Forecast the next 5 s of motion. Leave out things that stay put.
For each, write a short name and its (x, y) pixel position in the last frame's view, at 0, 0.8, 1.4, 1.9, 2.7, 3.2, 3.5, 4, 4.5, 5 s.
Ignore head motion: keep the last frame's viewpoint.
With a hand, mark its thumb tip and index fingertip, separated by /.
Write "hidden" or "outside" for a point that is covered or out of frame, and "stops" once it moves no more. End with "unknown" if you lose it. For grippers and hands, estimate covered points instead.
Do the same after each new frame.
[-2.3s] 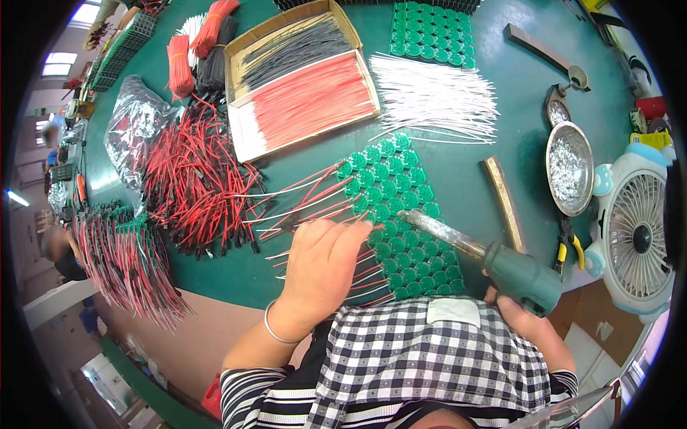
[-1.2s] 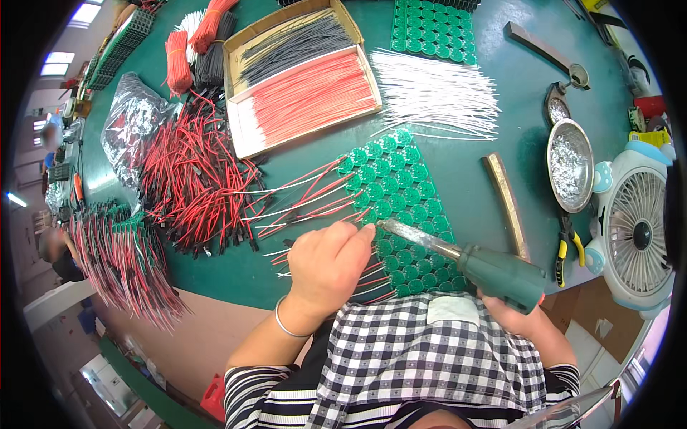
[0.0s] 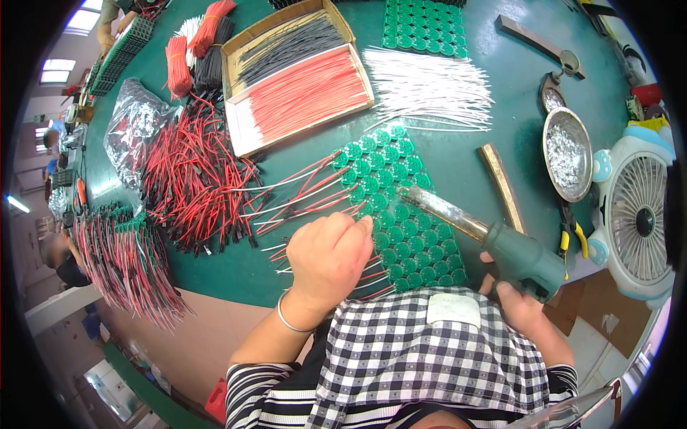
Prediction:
green soldering gun: (498, 239) (491, 273) (493, 276) (481, 279) (475, 276) (479, 274) (475, 275) (513, 260) (517, 249) (519, 245)
left hand: (364, 228)/(364, 227) (356, 246)/(368, 226) (361, 250)/(376, 218) (367, 251)/(377, 244) (368, 251)/(378, 244) (366, 241)/(370, 245) (366, 241)/(370, 244) (370, 239)/(370, 240) (224, 186)/(219, 181) (181, 162)/(182, 152)
right hand: (496, 291)/(493, 252) (489, 313)/(480, 284) (493, 311)/(480, 283) (481, 317)/(474, 298) (477, 313)/(472, 295) (478, 314)/(472, 297) (477, 313)/(471, 296) (492, 309)/(491, 271) (507, 296)/(509, 256) (507, 292)/(510, 253)

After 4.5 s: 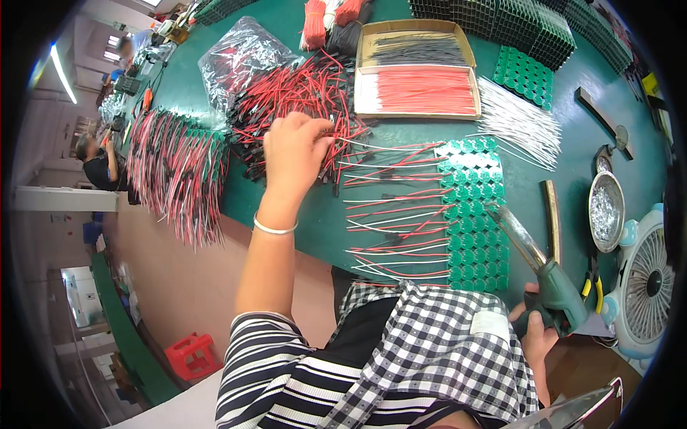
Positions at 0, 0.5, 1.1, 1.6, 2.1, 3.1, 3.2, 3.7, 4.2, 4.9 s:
green soldering gun: (550, 275) (552, 272) (551, 270) (553, 268) (549, 268) (553, 270) (552, 271) (527, 311) (516, 309) (508, 310)
red two-lead wire with black connector: hidden hidden hidden hidden hidden (352, 115) (357, 119) (445, 224) stops
left hand: (326, 132)/(325, 126) (305, 91)/(307, 84) (339, 133)/(338, 124) (341, 100)/(335, 101) (395, 139)/(395, 123) (346, 104)/(346, 98) (349, 105)/(350, 98) (435, 239)/(448, 234) (432, 249)/(446, 245) (440, 249)/(448, 244)
right hand: (533, 313)/(540, 282) (535, 309)/(542, 280) (536, 306)/(541, 280) (537, 307)/(542, 280) (535, 307)/(542, 277) (537, 308)/(543, 279) (537, 309)/(543, 280) (514, 342)/(514, 310) (503, 337)/(505, 321) (501, 336)/(501, 321)

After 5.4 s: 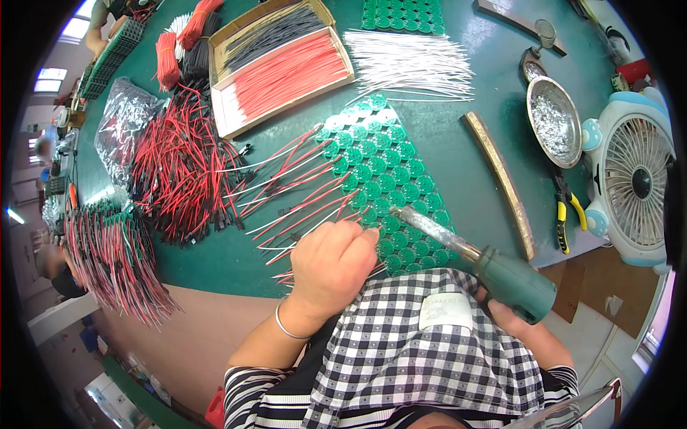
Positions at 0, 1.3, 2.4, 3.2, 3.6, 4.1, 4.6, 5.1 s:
green soldering gun: (489, 264) (509, 248) (488, 278) (493, 273) (484, 277) (477, 277) (518, 243) (516, 238)
red two-lead wire with black connector: (360, 219) (357, 215) (363, 231) (363, 230) (363, 228) (362, 228) (349, 236) (349, 236)
left hand: (360, 242)/(370, 236) (360, 237)/(364, 238) (367, 253)/(374, 252) (367, 252)/(373, 254) (372, 248)/(373, 251) (366, 247)/(373, 251) (320, 217)/(316, 216) (228, 170)/(218, 171)
right hand: (482, 298)/(475, 278) (502, 294)/(492, 257) (487, 310)/(482, 291) (485, 310)/(481, 288) (483, 312)/(479, 291) (485, 307)/(478, 291) (500, 289)/(498, 253) (508, 283)/(507, 244)

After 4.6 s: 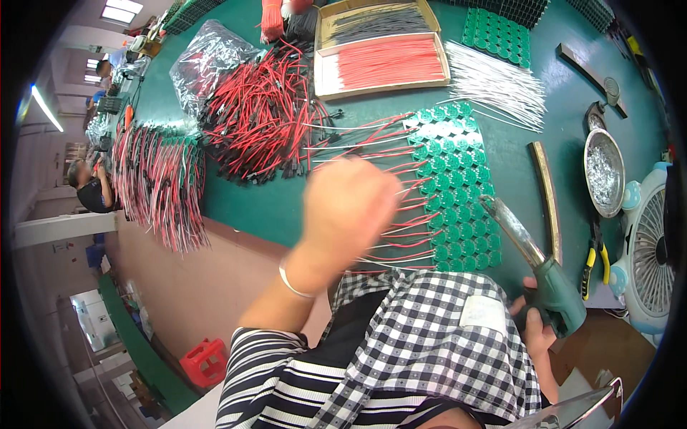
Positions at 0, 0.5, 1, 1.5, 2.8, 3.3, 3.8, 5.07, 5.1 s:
green soldering gun: (547, 273) (547, 269) (548, 265) (551, 260) (519, 302) (516, 306) (509, 304) (526, 301) (526, 301)
red two-lead wire with black connector: hidden hidden hidden (297, 98) (429, 233) stops
left hand: (391, 190)/(388, 188) (310, 128)/(299, 127) (306, 139)/(298, 128) (302, 87)/(290, 83) (410, 249)/(431, 246) (413, 259)/(434, 253) stops
right hand: (521, 312)/(527, 279) (529, 307)/(537, 273) (531, 306)/(540, 271) (533, 302)/(544, 266) (507, 339)/(514, 308) (506, 335)/(507, 319) (505, 333)/(505, 317) (506, 334)/(511, 312) (507, 334)/(511, 312)

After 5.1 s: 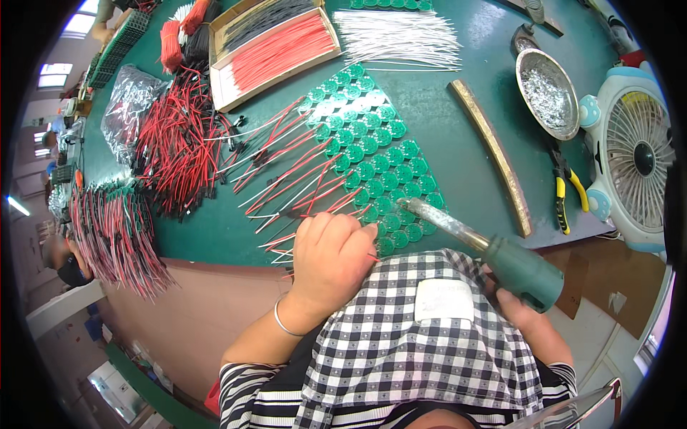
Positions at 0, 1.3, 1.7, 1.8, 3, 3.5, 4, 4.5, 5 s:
green soldering gun: (498, 253) (492, 269) (489, 267) (489, 268) (484, 262) (480, 260) (530, 217) (555, 221) (560, 230)
red two-lead wire with black connector: (363, 216) (366, 230) (370, 227) (370, 227) (368, 219) (367, 217) (366, 210) (343, 241) (343, 241)
left hand: (359, 240)/(371, 231) (363, 251)/(373, 249) (371, 249)/(379, 249) (373, 248)/(380, 247) (368, 239)/(374, 237) (367, 237)/(374, 233) (370, 235)/(375, 223) outside/(502, 413) outside
right hand: (486, 294)/(485, 269) (487, 305)/(485, 279) (490, 303)/(486, 285) (488, 301)/(485, 283) (485, 298)/(481, 274) (484, 288)/(482, 267) (523, 265)/(520, 228) (537, 268)/(535, 230) (542, 281)/(546, 234)

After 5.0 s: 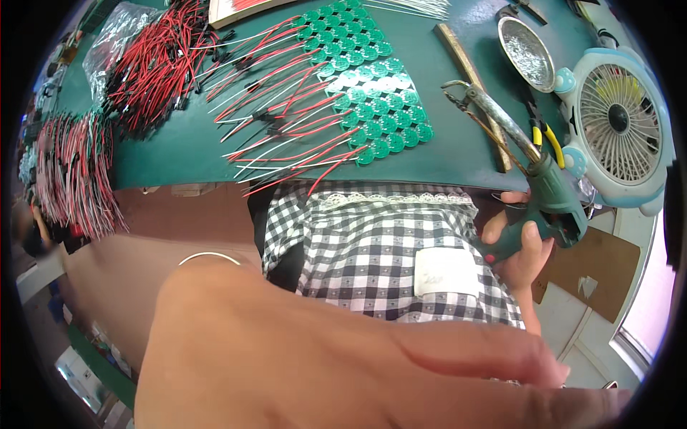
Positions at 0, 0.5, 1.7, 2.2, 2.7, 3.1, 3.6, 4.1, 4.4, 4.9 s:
green soldering gun: (545, 177) (534, 182) (540, 79) (532, 74) (523, 69) (521, 70) (517, 61) outside (494, 39) (446, 64)
small bunch of red wires: hidden hidden hidden hidden outside outside outside (318, 51) (194, 9) (198, 65)
left hand: outside/(510, 397) outside unknown
right hand: (531, 226)/(529, 184) (512, 244)/(513, 191) (541, 115)/(526, 97) unknown

